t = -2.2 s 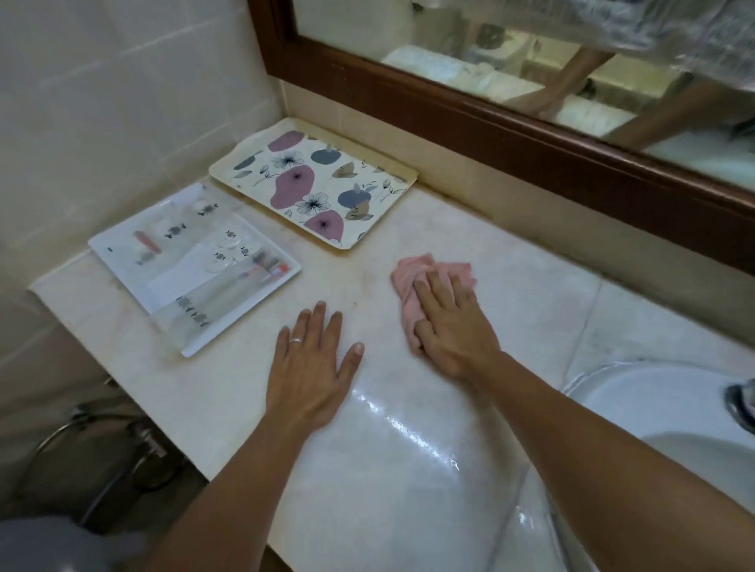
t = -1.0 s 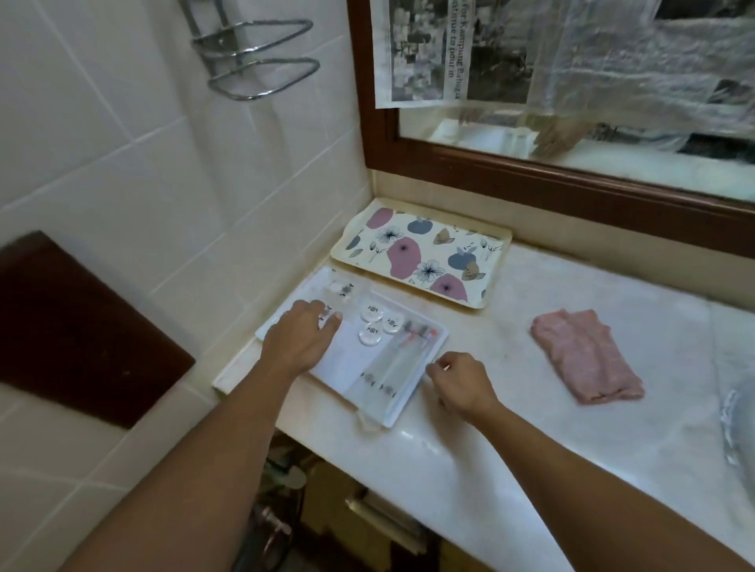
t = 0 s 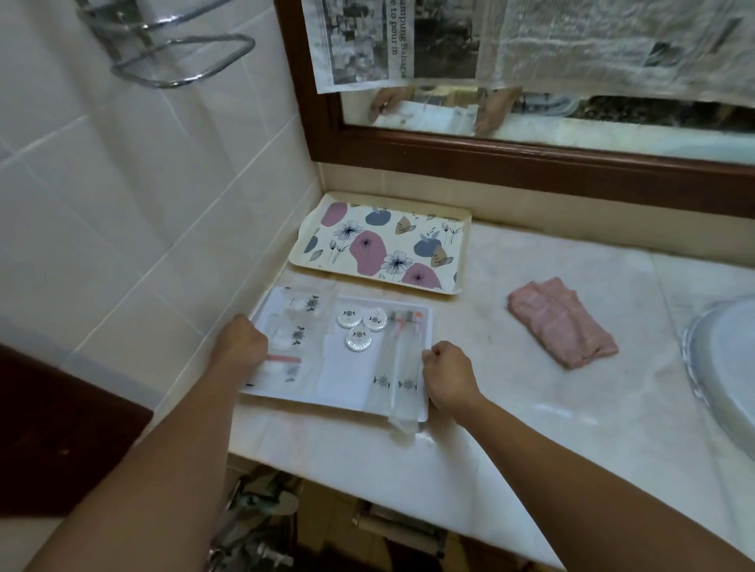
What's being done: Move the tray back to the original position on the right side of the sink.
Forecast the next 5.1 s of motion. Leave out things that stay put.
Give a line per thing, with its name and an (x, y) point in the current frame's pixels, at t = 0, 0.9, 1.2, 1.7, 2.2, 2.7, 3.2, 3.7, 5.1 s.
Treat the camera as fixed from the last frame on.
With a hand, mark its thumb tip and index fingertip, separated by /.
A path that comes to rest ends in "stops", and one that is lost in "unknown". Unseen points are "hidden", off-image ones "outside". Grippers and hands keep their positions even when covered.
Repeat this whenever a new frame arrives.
white plastic toiletries tray: (339, 353) (641, 335) outside outside outside outside outside outside outside
left hand: (248, 336)/(243, 333) (537, 287)/(540, 294) outside/(754, 347) outside outside outside outside outside outside
right hand: (431, 353)/(429, 365) outside outside outside outside outside outside outside outside

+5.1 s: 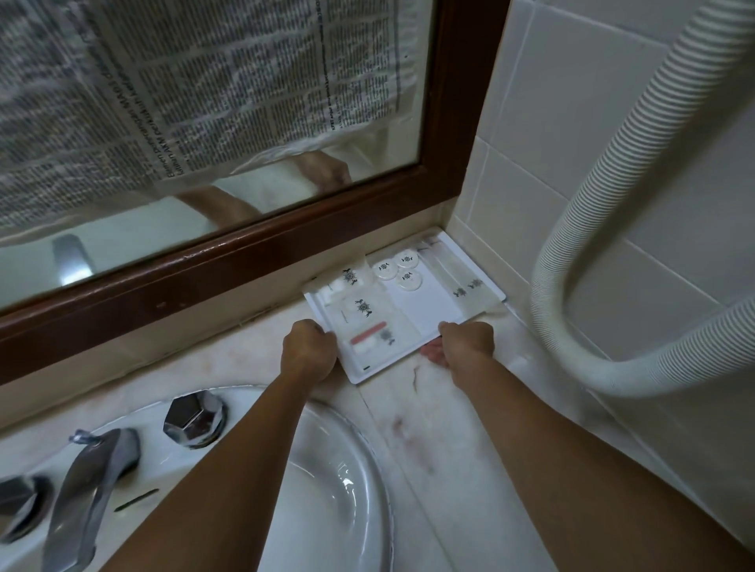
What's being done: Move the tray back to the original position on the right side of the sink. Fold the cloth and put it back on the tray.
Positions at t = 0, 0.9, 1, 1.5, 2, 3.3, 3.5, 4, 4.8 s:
white plastic toiletries tray: (402, 303) (411, 289) (411, 289) (411, 289) hidden hidden hidden hidden hidden
left hand: (323, 338)/(325, 347) (220, 406)/(219, 420) (120, 491)/(120, 503) outside unknown
right hand: (443, 333)/(440, 335) (365, 379)/(366, 382) (305, 421)/(312, 421) outside outside outside outside unknown

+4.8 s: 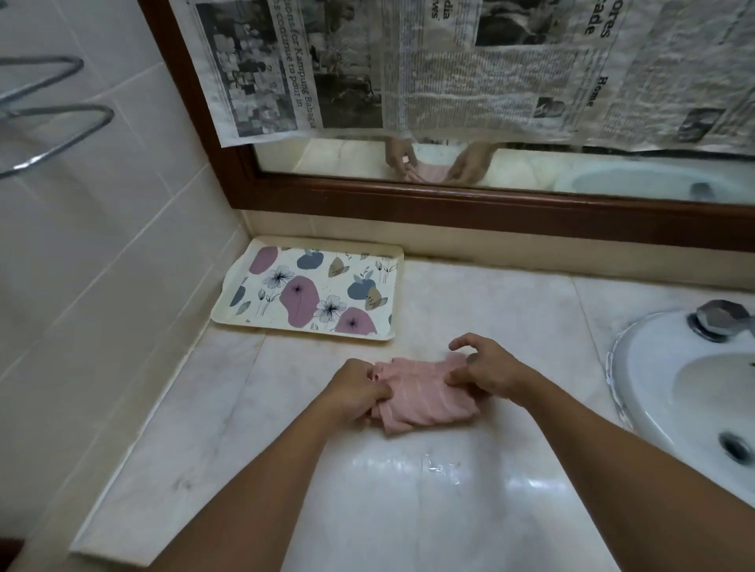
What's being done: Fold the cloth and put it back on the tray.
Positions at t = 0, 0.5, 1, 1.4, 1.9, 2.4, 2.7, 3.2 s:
pink cloth: (423, 394) (424, 398) (424, 388) (426, 369) (399, 313) (368, 316) (373, 318) (386, 319)
left hand: (388, 391)/(382, 392) (396, 384)/(396, 379) (398, 376)/(370, 374) (401, 366)/(404, 356) (361, 320)/(363, 306) (353, 307)/(332, 304) (361, 329)/(361, 315) (370, 315)/(371, 315)
right hand: (448, 382)/(449, 355) (463, 383)/(460, 380) (468, 384)/(478, 388) (452, 374)/(465, 372) (445, 327)/(443, 305) (397, 305)/(405, 289) (385, 279)/(380, 268) (384, 280)/(380, 277)

